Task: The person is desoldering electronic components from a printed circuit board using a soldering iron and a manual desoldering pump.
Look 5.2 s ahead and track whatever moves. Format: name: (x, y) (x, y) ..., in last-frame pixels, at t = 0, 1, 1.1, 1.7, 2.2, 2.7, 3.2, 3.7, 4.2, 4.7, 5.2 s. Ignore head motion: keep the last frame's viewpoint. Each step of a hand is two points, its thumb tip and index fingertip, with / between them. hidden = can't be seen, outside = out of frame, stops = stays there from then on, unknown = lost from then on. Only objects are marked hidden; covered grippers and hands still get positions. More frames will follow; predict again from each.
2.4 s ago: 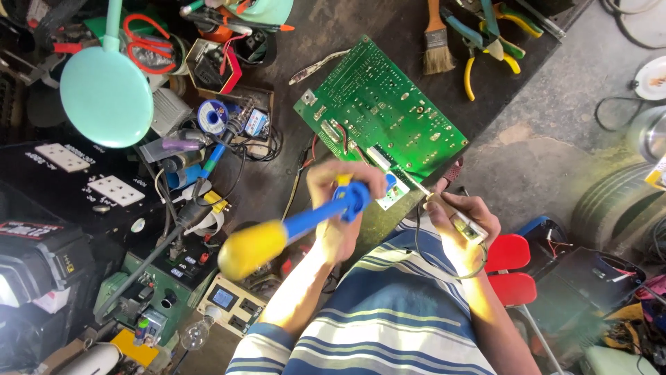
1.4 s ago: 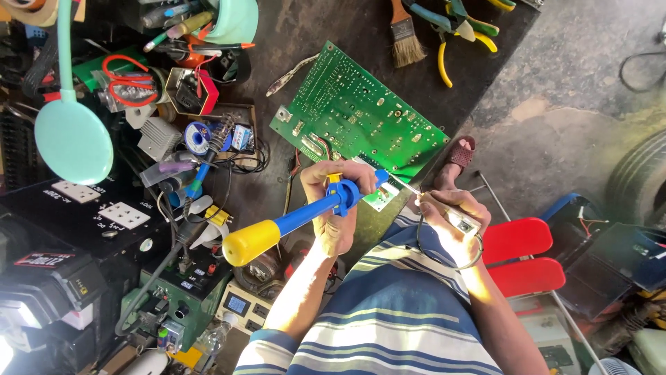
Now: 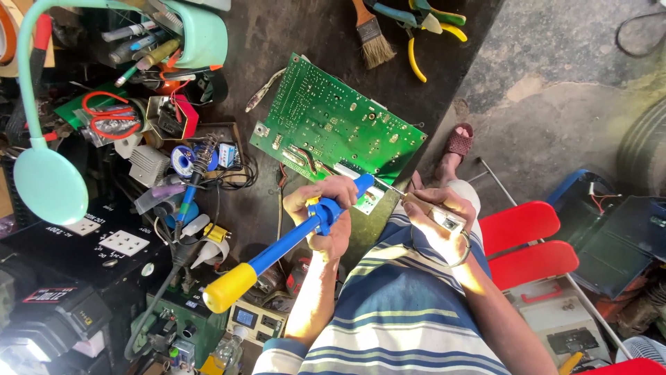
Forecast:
blue and yellow desoldering pump: (322, 216) (205, 237) (239, 258) (402, 271) (404, 286) (398, 281) (350, 243) (370, 242) (378, 242) stops
corded soldering iron: (427, 207) (532, 214) (532, 219) (512, 271) (449, 255) (425, 262) (410, 204) (404, 192) (414, 188) (407, 185) (411, 182)
left hand: (312, 248)/(317, 195) (193, 269)/(220, 219) (256, 296)/(275, 233) (397, 276)/(394, 259) (417, 281)/(417, 269) (409, 273)/(413, 255) (356, 234)/(351, 212) (373, 252)/(364, 216) (382, 252)/(369, 227) (382, 250)/(370, 230) (381, 246)/(370, 226)
right hand: (398, 206)/(411, 187) (533, 223)/(535, 210) (523, 238)/(538, 219) (506, 285)/(507, 270) (445, 271)/(443, 253) (422, 269)/(421, 251) (406, 202)/(408, 193) (397, 188)/(397, 190) (411, 185)/(409, 187) (404, 182)/(400, 186) (404, 180)/(399, 182)

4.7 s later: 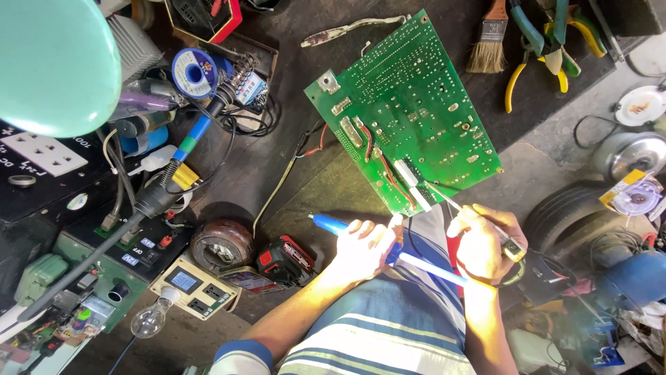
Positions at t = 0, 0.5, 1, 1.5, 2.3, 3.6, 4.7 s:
blue and yellow desoldering pump: (394, 254) (394, 253) (394, 254) (394, 254) (391, 255) (423, 233) (443, 226)
left hand: (392, 260)/(392, 239) (393, 257)/(394, 235) (393, 262)/(392, 238) (393, 263)/(390, 239) (397, 272)/(393, 236) (436, 231)/(430, 189) (439, 221)/(442, 192)
right hand: (478, 217)/(466, 216) (476, 212)/(465, 210) (479, 213)/(466, 210) (477, 212)/(465, 209) (462, 215)/(461, 216) stops

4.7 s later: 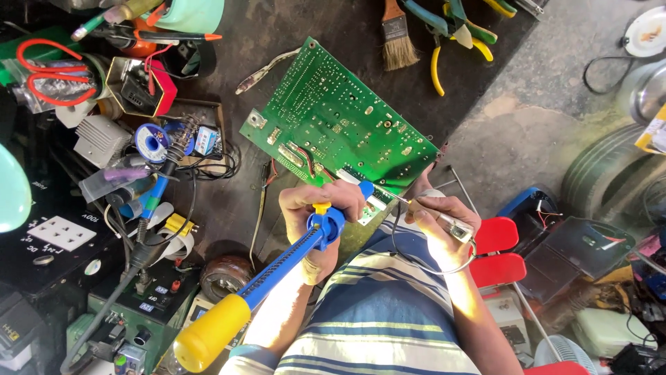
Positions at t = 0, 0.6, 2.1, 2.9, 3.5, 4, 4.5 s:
blue and yellow desoldering pump: (323, 228) (329, 233) (265, 288) (407, 303) (383, 283) (344, 261) (367, 257)
corded soldering iron: (432, 215) (431, 214) (516, 234) (481, 288) (529, 275) (434, 231) (449, 223)
left hand: (309, 226)/(323, 197) (316, 271)/(327, 213) (301, 313)/(304, 262) (409, 290)/(409, 289) (386, 279)/(384, 266) (348, 245)/(351, 225) (367, 267)/(367, 237)
right hand: (412, 211)/(418, 197) (414, 212)/(418, 196) (524, 252)/(526, 236) (489, 331)/(485, 300) (541, 314)/(516, 273) (411, 255)/(421, 237) (430, 221)/(429, 227)

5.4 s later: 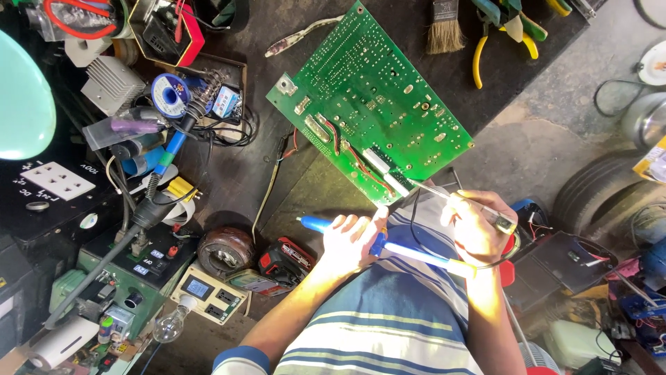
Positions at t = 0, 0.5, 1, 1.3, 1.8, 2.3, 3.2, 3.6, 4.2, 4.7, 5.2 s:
blue and yellow desoldering pump: (379, 244) (379, 244) (381, 243) (380, 242) (380, 242) (381, 242) (378, 243) (379, 243) (358, 243) (378, 238) (380, 243)
left hand: (377, 257)/(384, 223) (376, 255)/(382, 222) (377, 256)/(383, 222) (376, 257)/(384, 220) (376, 256)/(383, 221) (378, 257)/(381, 225) (393, 247)/(384, 210) (394, 246)/(384, 211) (380, 237)/(373, 211) (369, 264)/(398, 202) (385, 280)/(382, 214)

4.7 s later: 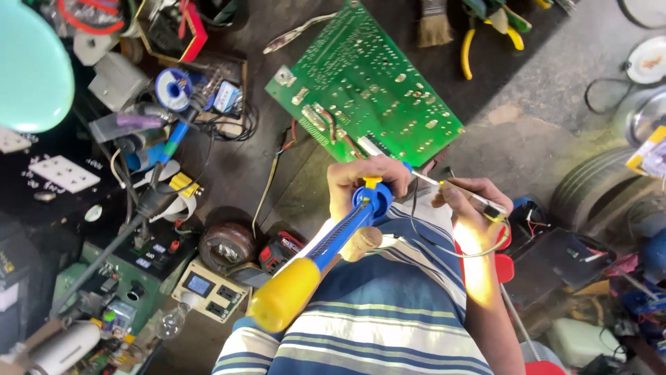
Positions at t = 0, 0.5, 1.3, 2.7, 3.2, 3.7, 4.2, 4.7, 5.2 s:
blue and yellow desoldering pump: (367, 204) (371, 214) (377, 210) (322, 216) (390, 257) (416, 271) (422, 274) (370, 231) (361, 227)
corded soldering iron: (465, 196) (460, 196) (458, 198) (484, 206) (541, 239) (504, 270) (460, 253) (516, 236) (468, 206)
left hand: (358, 225)/(385, 174) (376, 248)/(373, 188) (368, 249)/(373, 183) (306, 244)/(331, 188) (396, 263)/(387, 247) (409, 254)/(414, 249) (422, 265)/(423, 263) (371, 224)/(377, 201) (362, 212)/(372, 195)
right hand: (444, 187)/(452, 177) (441, 192)/(447, 180) (441, 194)/(447, 180) (471, 201)/(475, 184) (557, 277)/(555, 257) (510, 281)/(512, 275) (457, 268)/(457, 248) (504, 234)/(498, 231) (457, 200)/(459, 194)

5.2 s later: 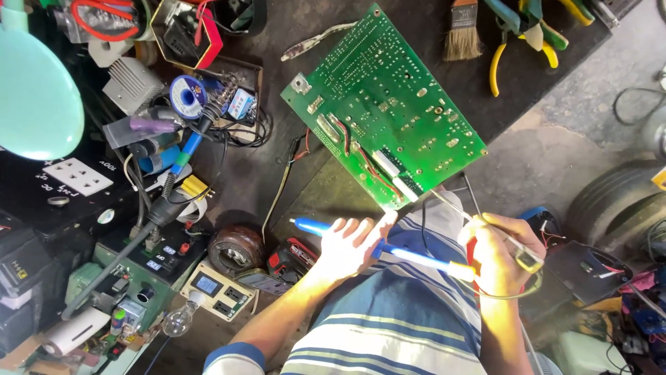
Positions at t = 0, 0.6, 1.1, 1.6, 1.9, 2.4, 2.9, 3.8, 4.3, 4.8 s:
blue and yellow desoldering pump: (379, 247) (383, 248) (386, 249) (387, 249) (386, 249) (386, 248) (384, 248) (391, 259) (442, 263) (409, 258)
corded soldering iron: (493, 233) (485, 225) (478, 220) (478, 222) (485, 223) (491, 222) (488, 214) stops
left hand: (380, 231)/(392, 215) (379, 255)/(384, 233) (381, 257)/(386, 234) (381, 259)/(386, 232) (380, 259)/(386, 233) (380, 253)/(388, 229) (381, 234)/(393, 216) (387, 277)/(415, 236) (464, 263)/(457, 243) (405, 299)/(411, 234)
right hand: (482, 226)/(485, 221) (471, 217)/(474, 213) (462, 207)/(465, 208) (453, 213)/(459, 216) (458, 208)/(466, 210) (458, 228)/(471, 212) (473, 210)/(471, 203) (471, 212)/(478, 197) stops

